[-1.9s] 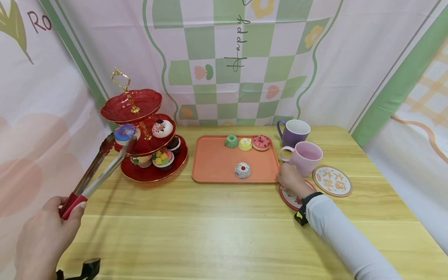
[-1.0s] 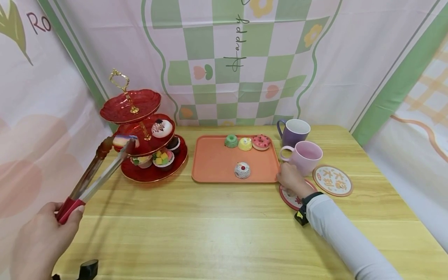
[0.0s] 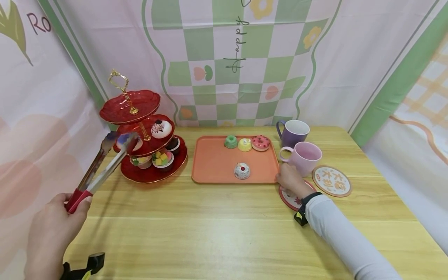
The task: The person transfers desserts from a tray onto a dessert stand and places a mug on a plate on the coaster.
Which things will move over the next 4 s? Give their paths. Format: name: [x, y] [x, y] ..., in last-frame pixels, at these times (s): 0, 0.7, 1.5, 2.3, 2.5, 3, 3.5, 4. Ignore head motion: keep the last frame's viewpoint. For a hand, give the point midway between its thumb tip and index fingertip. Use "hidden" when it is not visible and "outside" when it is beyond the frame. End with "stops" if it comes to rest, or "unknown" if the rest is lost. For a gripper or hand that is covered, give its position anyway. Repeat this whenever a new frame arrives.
metal tongs with red handle: [98, 172] [95, 173] [130, 170] [157, 161] [164, 161] [191, 158] [203, 161] [217, 159]
left hand: [85, 199] [83, 203] [119, 196] [146, 183] [154, 183] [179, 177] [193, 178] [205, 178]

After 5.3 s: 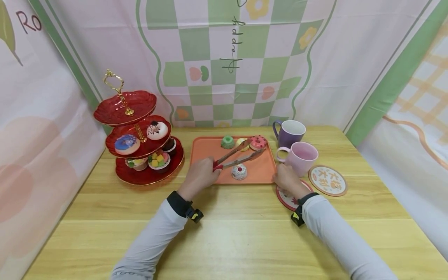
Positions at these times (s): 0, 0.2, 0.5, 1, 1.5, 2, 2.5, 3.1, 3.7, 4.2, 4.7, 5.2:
metal tongs with red handle: [234, 156] [237, 155] [239, 154] [242, 151] [243, 150] [243, 148] [240, 149] [240, 149] [237, 150] [233, 153] [221, 158] [206, 161]
pink frosted donut: [258, 143] [258, 143] [258, 143] [258, 143] [259, 141] [258, 140] [256, 141] [255, 141] [254, 141] [252, 142] [245, 144] [231, 145]
left hand: [225, 171] [227, 170] [230, 168] [233, 165] [234, 164] [233, 160] [231, 163] [231, 162] [228, 164] [221, 168] [211, 173] [195, 177]

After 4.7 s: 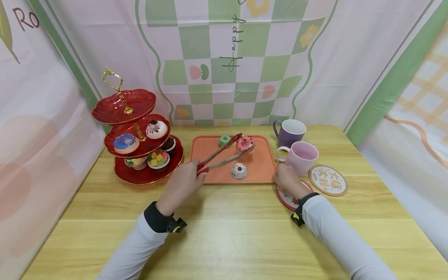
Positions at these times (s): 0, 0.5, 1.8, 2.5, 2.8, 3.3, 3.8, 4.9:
metal tongs with red handle: [221, 157] [206, 160] [162, 161] [142, 163] [136, 163] [108, 168] [103, 173] [104, 174]
pink frosted donut: [245, 143] [231, 144] [193, 133] [176, 132] [170, 130] [145, 131] [142, 140] [144, 143]
left hand: [211, 173] [195, 177] [150, 183] [129, 187] [122, 189] [92, 198] [84, 199] [84, 199]

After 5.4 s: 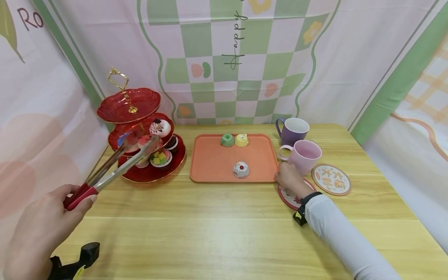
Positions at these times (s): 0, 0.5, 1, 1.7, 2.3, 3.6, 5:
metal tongs with red handle: [111, 171] [120, 170] [144, 169] [172, 176] [192, 183] [212, 180] [188, 168]
white cake with cherry: [241, 169] [241, 169] [241, 169] [241, 169] [241, 169] [241, 169] [220, 151]
left hand: [92, 196] [104, 195] [128, 192] [157, 196] [177, 198] [199, 196] [174, 189]

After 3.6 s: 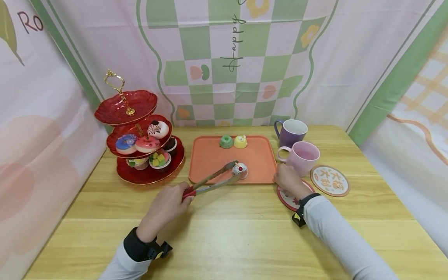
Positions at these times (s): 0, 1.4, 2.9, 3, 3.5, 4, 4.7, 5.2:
metal tongs with red handle: [211, 181] [187, 169] [140, 140] [136, 138] [124, 127] stops
white cake with cherry: [240, 170] [218, 152] [177, 107] [173, 102] [154, 91] [142, 92] [143, 103] [143, 103]
left hand: [198, 197] [174, 190] [126, 168] [122, 166] [109, 157] stops

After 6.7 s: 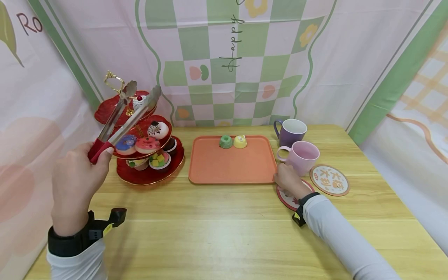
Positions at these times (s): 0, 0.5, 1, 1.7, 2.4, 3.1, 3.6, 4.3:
metal tongs with red handle: [122, 122] [126, 120] [128, 116] [135, 107] [158, 118] [176, 130] [182, 137] [197, 149]
left hand: [108, 152] [112, 145] [115, 141] [121, 132] [144, 140] [163, 151] [173, 156] [187, 167]

